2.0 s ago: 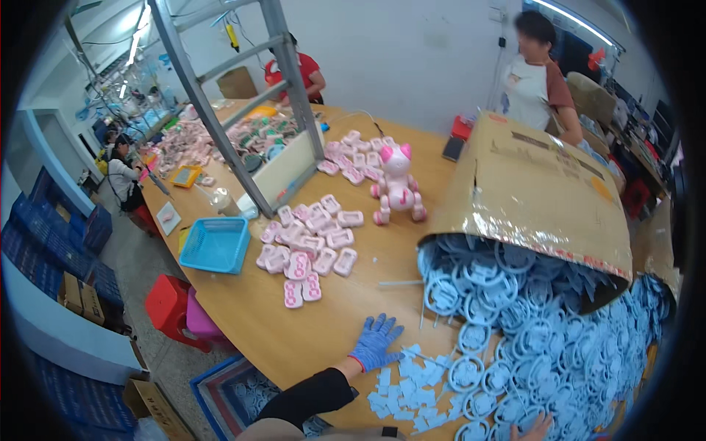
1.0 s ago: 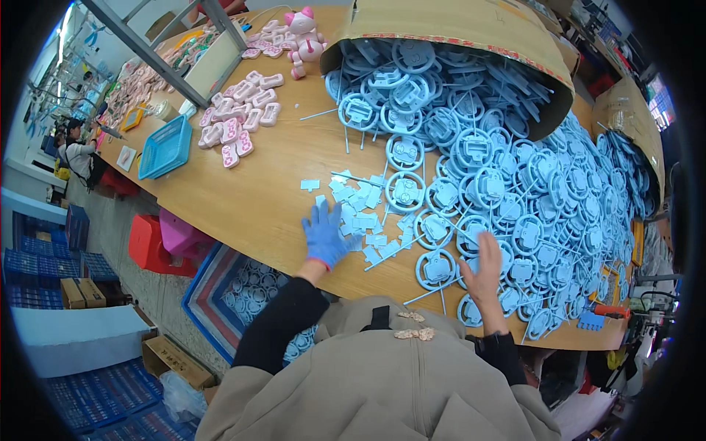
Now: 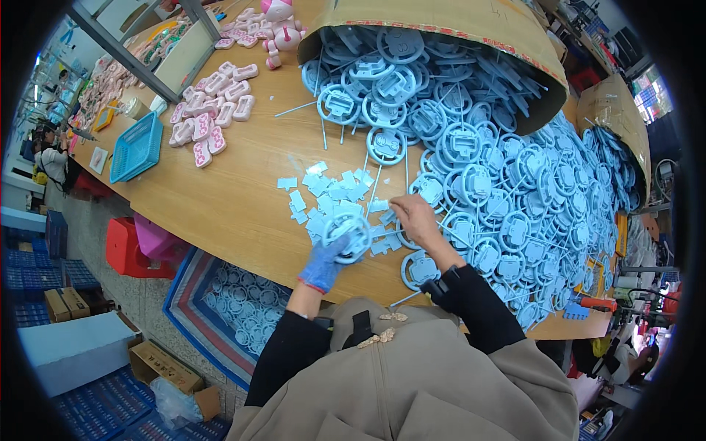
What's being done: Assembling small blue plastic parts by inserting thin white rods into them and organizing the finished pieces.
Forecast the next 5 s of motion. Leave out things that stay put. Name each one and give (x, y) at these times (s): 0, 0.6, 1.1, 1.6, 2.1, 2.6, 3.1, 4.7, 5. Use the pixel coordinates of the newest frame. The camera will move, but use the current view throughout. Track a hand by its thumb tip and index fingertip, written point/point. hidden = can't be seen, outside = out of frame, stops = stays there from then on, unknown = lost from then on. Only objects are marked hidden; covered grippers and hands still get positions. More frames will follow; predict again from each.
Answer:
blue plastic ring with stem: (346, 237) (327, 256) (361, 221) (356, 222) (362, 222) (363, 237) (470, 213) hidden hidden
blue plastic ring with stem: hidden hidden hidden hidden hidden hidden hidden (322, 258) (334, 248)
left hand: (346, 237)/(349, 223) (326, 255)/(325, 242) (360, 211)/(363, 205) (359, 222)/(357, 212) (369, 237)/(354, 219) (374, 252)/(372, 226) (391, 249)/(381, 221) (323, 261)/(323, 243) (335, 251)/(333, 233)
right hand: (395, 206)/(395, 203) (385, 224)/(386, 216) (375, 219)/(371, 206) (377, 219)/(379, 221) (373, 230)/(378, 233) (377, 230)/(377, 223) (486, 225)/(485, 221) (381, 222)/(385, 211) (384, 209)/(386, 204)

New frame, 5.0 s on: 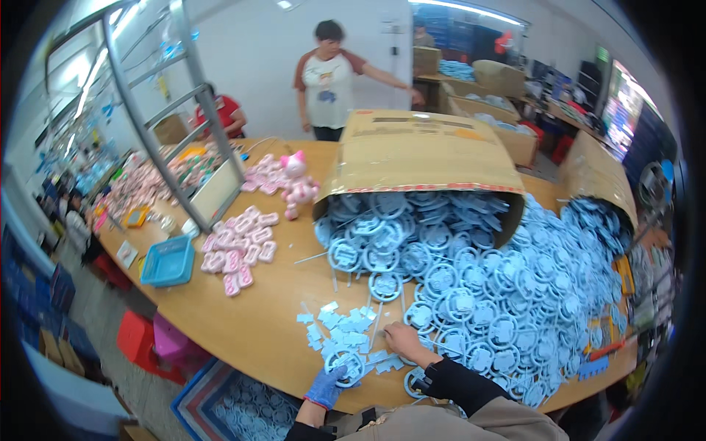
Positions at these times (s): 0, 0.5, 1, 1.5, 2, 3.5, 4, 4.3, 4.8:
blue plastic ring with stem: (344, 367) (359, 364) (359, 354) (366, 346) (367, 348) hidden hidden hidden hidden
left hand: (345, 369)/(343, 356) (363, 368)/(362, 351) (366, 361)/(362, 347) (376, 353)/(368, 338) (374, 358)/(369, 338) (466, 398)/(462, 384) (480, 419)/(472, 406) (470, 425)/(460, 413) (461, 424)/(452, 412)
right hand: (385, 335)/(386, 331) (367, 362)/(367, 351) (370, 357)/(375, 349) (378, 349)/(381, 341) (381, 348)/(385, 343) (590, 421)/(593, 415) (597, 413)/(601, 405) (614, 392)/(606, 398) (612, 392)/(606, 401)

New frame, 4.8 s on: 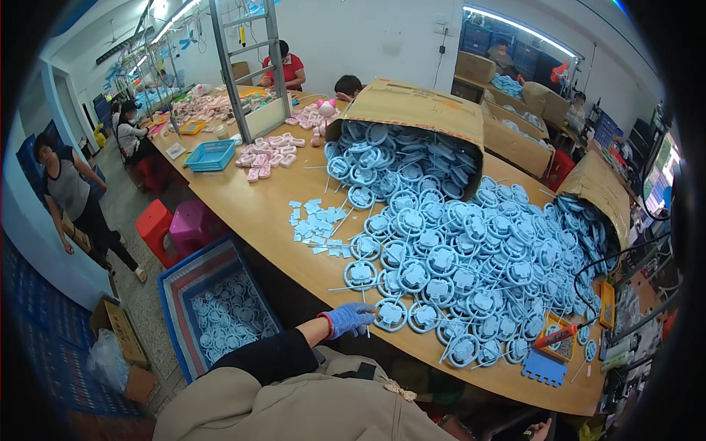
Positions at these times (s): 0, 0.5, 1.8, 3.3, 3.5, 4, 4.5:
blue plastic ring with stem: (361, 196) (361, 196) (337, 201) (331, 201) (330, 200) (345, 217) hidden
left hand: (374, 318)/(373, 311) (325, 260)/(320, 246) (331, 192)/(342, 192) (326, 196)/(334, 197) (324, 192)/(333, 195) (342, 216)/(348, 214) (366, 155)/(359, 141)
right hand: (556, 419)/(546, 424) (505, 367)/(507, 359) (347, 197)/(347, 201) (333, 204)/(338, 205) (333, 204)/(336, 206) (349, 219)/(352, 221) (371, 221)/(381, 218)

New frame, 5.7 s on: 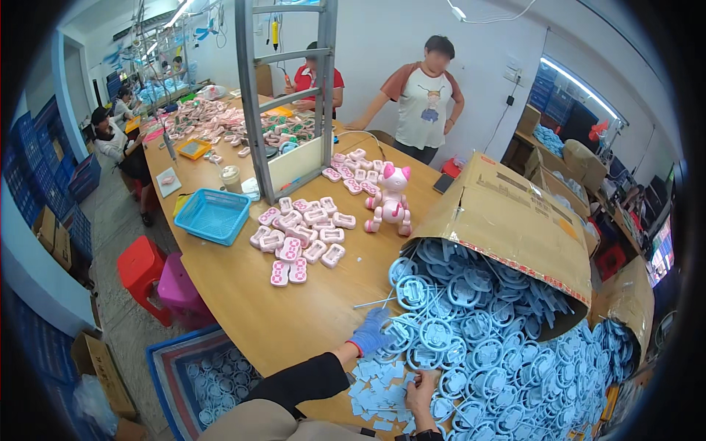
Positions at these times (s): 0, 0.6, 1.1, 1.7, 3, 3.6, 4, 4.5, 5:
blue plastic ring with stem: (397, 334) (396, 340) (395, 353) (417, 370) (432, 385) (544, 392) hidden hidden hidden
blue plastic ring with stem: hidden hidden hidden hidden hidden (439, 387) (432, 388) (413, 362) (418, 351)
left hand: (393, 340)/(391, 310) (382, 329)/(373, 318) (383, 348)/(386, 343) (396, 356)/(409, 362) (437, 395)/(441, 376) (414, 380)/(422, 358) (427, 404)/(443, 385) (412, 355)/(414, 351) (410, 352)/(412, 339)
right hand: (412, 384)/(416, 374) (419, 381)/(423, 375) (402, 369)/(407, 360) (409, 383)/(416, 371) (438, 393)/(439, 390) (530, 406)/(532, 404) (415, 426)/(421, 418) (418, 418)/(420, 417) (429, 369)/(424, 371)

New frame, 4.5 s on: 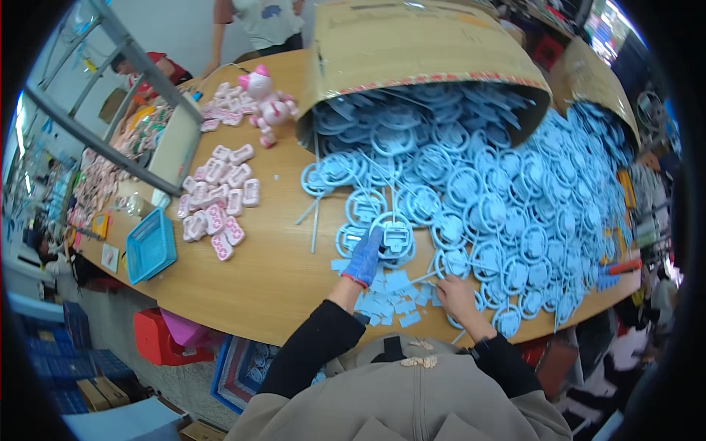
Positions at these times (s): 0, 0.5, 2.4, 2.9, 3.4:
blue plastic ring with stem: (392, 236) (385, 224) (541, 177) hidden hidden
left hand: (383, 231)/(385, 224) (377, 231)/(373, 215) (404, 259)/(397, 243) (369, 262)/(364, 248) (398, 253)/(388, 231)
right hand: (439, 287)/(440, 285) (408, 235)/(405, 241) (529, 218)/(522, 210) (453, 272)/(447, 254) (433, 299)/(441, 288)

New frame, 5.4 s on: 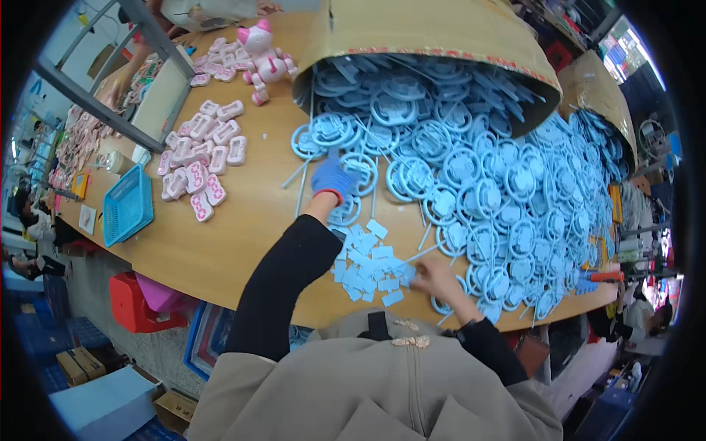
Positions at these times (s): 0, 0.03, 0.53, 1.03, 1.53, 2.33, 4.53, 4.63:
blue plastic ring with stem: (356, 174) (358, 176) (296, 232) (334, 214) (379, 237) (375, 273) hidden hidden
left hand: (356, 170)/(331, 141) (356, 172)/(332, 145) (294, 235)/(292, 225) (347, 222)/(340, 214) (383, 236)/(372, 219) (388, 279)/(364, 259) (408, 305)/(396, 288) (391, 317)/(379, 302)
right hand: (417, 275)/(421, 257) (414, 278)/(418, 259) (364, 256)/(369, 245) (360, 232)/(359, 225) (391, 238)/(393, 221) (398, 265)/(400, 258) (382, 169)/(357, 131) (353, 170)/(327, 130)

